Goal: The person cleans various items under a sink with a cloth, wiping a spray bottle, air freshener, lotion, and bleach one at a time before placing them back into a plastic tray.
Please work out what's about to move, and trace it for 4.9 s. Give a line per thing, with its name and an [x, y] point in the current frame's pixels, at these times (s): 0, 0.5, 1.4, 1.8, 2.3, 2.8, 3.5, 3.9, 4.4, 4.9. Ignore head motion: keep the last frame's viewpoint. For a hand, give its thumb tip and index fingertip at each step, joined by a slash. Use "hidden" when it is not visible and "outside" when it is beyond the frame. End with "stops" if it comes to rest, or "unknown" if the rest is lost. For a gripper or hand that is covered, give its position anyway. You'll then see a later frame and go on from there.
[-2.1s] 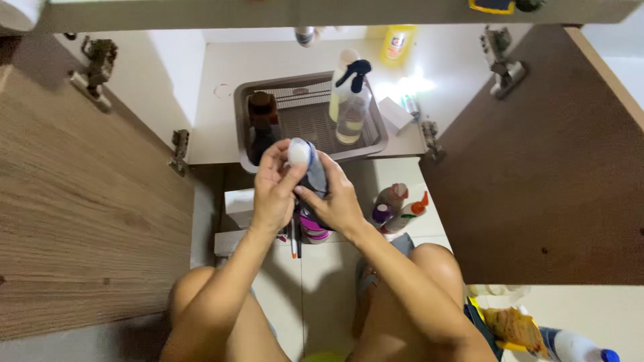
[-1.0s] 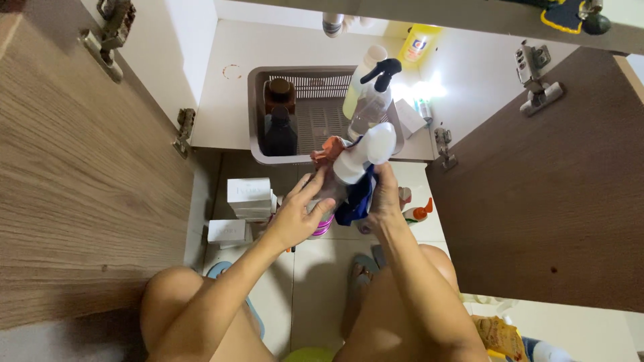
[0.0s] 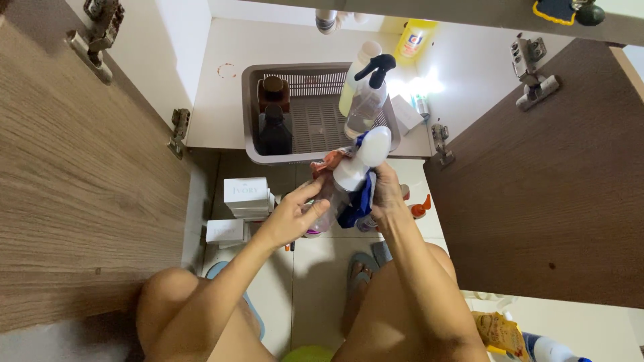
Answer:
clear foam pump bottle with white top: [347, 178] [336, 162] [324, 162] [287, 147] [327, 160] [312, 156] [326, 164] stops
gray cloth with blue trim: [358, 196] [348, 172] [345, 159] [305, 174] [345, 159] [325, 169] [340, 175] [340, 176] [335, 180] [341, 176]
left hand: [327, 204]/[328, 175] [333, 195]/[316, 166] [320, 192]/[313, 161] [294, 175]/[267, 143] [323, 192]/[315, 159] [307, 187]/[296, 147] [320, 191]/[313, 158] [317, 193]/[311, 158] [318, 189]/[309, 156] [321, 193]/[315, 157]
right hand: [365, 151]/[337, 156] [364, 145]/[350, 140] [352, 158]/[346, 137] [301, 192]/[311, 157] [354, 162]/[346, 143] [324, 174]/[338, 144] [352, 159]/[350, 146] [348, 164]/[347, 149] [345, 161]/[345, 146] [354, 157]/[347, 148]

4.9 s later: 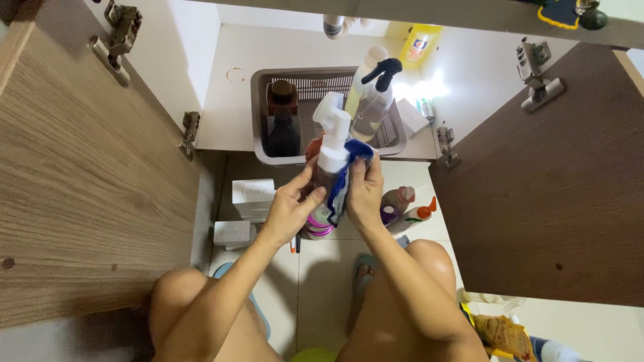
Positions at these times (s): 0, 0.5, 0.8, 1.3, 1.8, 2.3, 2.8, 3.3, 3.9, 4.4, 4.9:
clear foam pump bottle with white top: [330, 165] [316, 154] [309, 146] [322, 159] [314, 152] [291, 142] [315, 157] [268, 151] [299, 158] [271, 150] [291, 159]
gray cloth with blue trim: [345, 175] [323, 176] [308, 183] [333, 179] [327, 172] [300, 182] [323, 177] [288, 198] [311, 184] [285, 196] [303, 188]
left hand: [326, 191]/[320, 157] [308, 182]/[299, 146] [308, 185]/[293, 146] [319, 188]/[303, 147] [313, 183]/[301, 146] [290, 168]/[279, 143] [306, 179]/[305, 153] [250, 158]/[260, 140] [298, 173]/[286, 143] [256, 153]/[270, 144] [281, 170]/[287, 150]
right hand: [358, 157]/[350, 148] [325, 182]/[339, 149] [313, 187]/[311, 159] [335, 174]/[341, 147] [335, 168]/[341, 138] [296, 196]/[299, 163] [331, 171]/[340, 139] [289, 203]/[290, 171] [313, 180]/[321, 149] [285, 204]/[283, 171] [305, 183]/[311, 150]

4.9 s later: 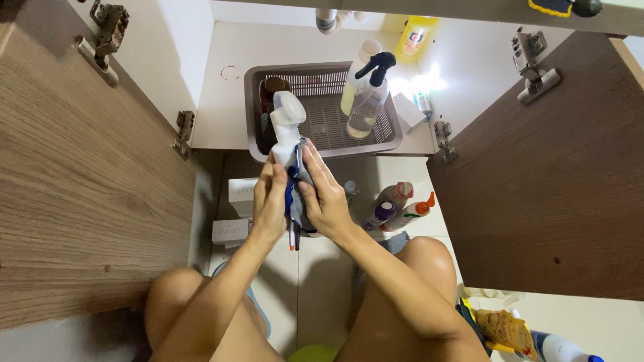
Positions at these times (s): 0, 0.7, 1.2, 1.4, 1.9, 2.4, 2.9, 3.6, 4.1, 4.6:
clear foam pump bottle with white top: [286, 157] [259, 154] [291, 160] [319, 140] [362, 116] [367, 119] [368, 118] [346, 114] [342, 117] [354, 116]
gray cloth with blue trim: [299, 186] [284, 201] [365, 152] [410, 139] [433, 133] [433, 132] [434, 132] [430, 132] [428, 135] [444, 142]
left hand: [276, 168]/[282, 148] [241, 160]/[245, 137] [300, 169]/[284, 145] [321, 154]/[304, 124] [360, 127]/[353, 109] [365, 129]/[356, 109] [372, 134]/[355, 107] [342, 126]/[340, 111] [344, 131]/[322, 102] [385, 175]/[378, 167]
right hand: [301, 181]/[306, 147] [284, 207]/[281, 172] [375, 142]/[382, 124] [425, 125]/[436, 106] [446, 122]/[459, 103] [447, 120]/[459, 101] [447, 119]/[459, 101] [442, 120]/[456, 100] [441, 122]/[453, 104] [457, 131]/[468, 113]

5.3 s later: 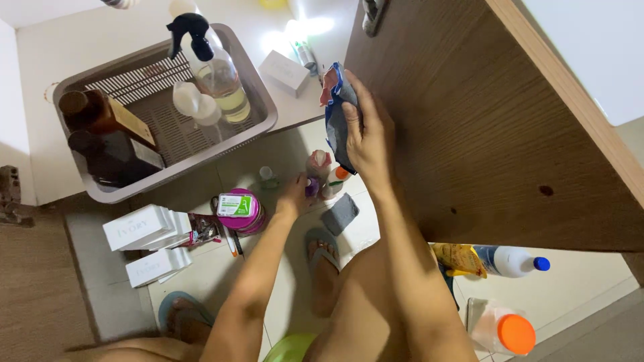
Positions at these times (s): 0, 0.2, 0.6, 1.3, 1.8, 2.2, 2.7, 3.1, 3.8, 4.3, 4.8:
gray cloth with blue trim: [337, 116] [335, 114] [326, 117] [192, 192] [205, 184] [193, 205] [223, 166] [227, 147] [169, 179] [201, 163] [164, 225]
purple air freshener can: [311, 188] [311, 186] [292, 189] [179, 204] [187, 200] [153, 196] [197, 160] [190, 142] [158, 155] [193, 179] [104, 164]
left hand: [314, 200]/[307, 177] [317, 196]/[308, 172] [299, 196]/[278, 172] [199, 209]/[154, 177] [207, 205]/[171, 180] [149, 189]/[103, 167] [164, 176]/[165, 160] [186, 192]/[165, 164] [175, 193]/[162, 158] [205, 212]/[193, 174] [113, 206]/[106, 159]
right hand: [345, 102]/[349, 75] [343, 101]/[346, 75] [335, 100]/[337, 74] [174, 178]/[170, 157] [199, 168]/[193, 151] [175, 209]/[184, 155] [194, 174]/[207, 138] [213, 157]/[220, 129] [184, 179]/[172, 134] [206, 152]/[213, 100] [173, 219]/[161, 180]

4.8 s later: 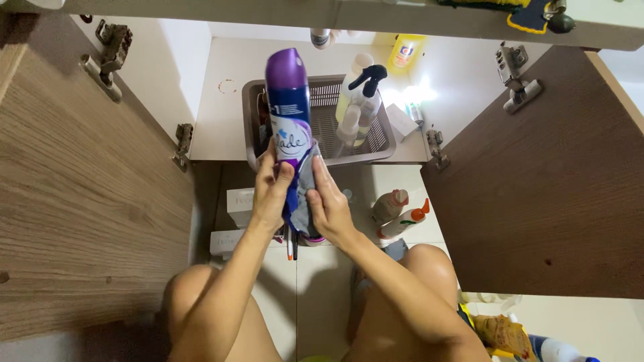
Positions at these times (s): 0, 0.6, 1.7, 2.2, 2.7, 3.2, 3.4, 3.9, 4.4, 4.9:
gray cloth with blue trim: [304, 191] [316, 184] [319, 166] [304, 199] [328, 183] [343, 167] [323, 174] [320, 198] [394, 149] [428, 141]
purple air freshener can: [292, 136] [311, 144] [315, 160] [281, 141] [324, 164] [327, 174] [315, 165] [306, 154] [348, 144] [398, 108]
left hand: [287, 164]/[279, 135] [292, 166]/[298, 143] [312, 178]/[301, 149] [257, 148]/[274, 132] [314, 173]/[313, 149] [324, 182]/[319, 158] [311, 171]/[305, 148] [304, 166]/[297, 143] [334, 160]/[319, 133] [377, 128]/[354, 91]
right hand: [310, 190]/[317, 159] [326, 177]/[337, 145] [321, 172]/[342, 135] [308, 200]/[308, 168] [336, 178]/[348, 146] [352, 161]/[360, 134] [332, 167]/[341, 140] [322, 184]/[323, 156] [411, 138]/[417, 120] [451, 131]/[457, 116]

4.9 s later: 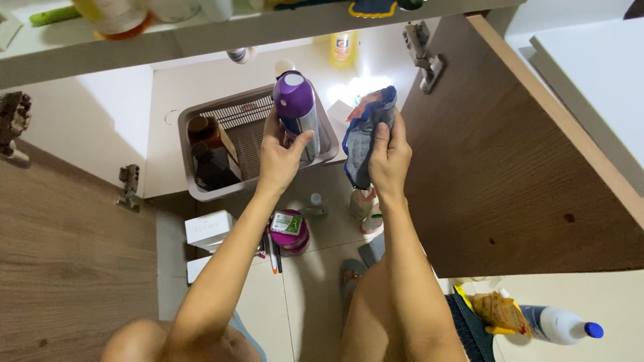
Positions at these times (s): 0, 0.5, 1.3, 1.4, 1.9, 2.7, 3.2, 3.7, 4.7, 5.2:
purple air freshener can: [299, 118] [308, 116] [317, 124] [315, 122] [307, 116] [307, 116] [307, 116] [307, 116] [307, 116] [302, 103]
clear spray bottle with black trigger: [291, 109] [291, 109] [291, 109] [291, 109] [291, 109] [270, 106] [252, 96] [262, 74] stops
left hand: [311, 133]/[281, 101] [315, 130]/[287, 106] [325, 135]/[294, 116] [324, 135]/[292, 117] [312, 107]/[269, 90] [257, 82]/[255, 68] [230, 75]/[222, 64] [269, 71]/[243, 59] [302, 94]/[279, 72] [300, 112]/[296, 74]
right hand: [382, 123]/[388, 106] [392, 124]/[397, 107] [383, 124]/[389, 106] [383, 124]/[388, 106] [382, 124]/[389, 106] [378, 123]/[384, 105] [372, 119]/[377, 101] stops

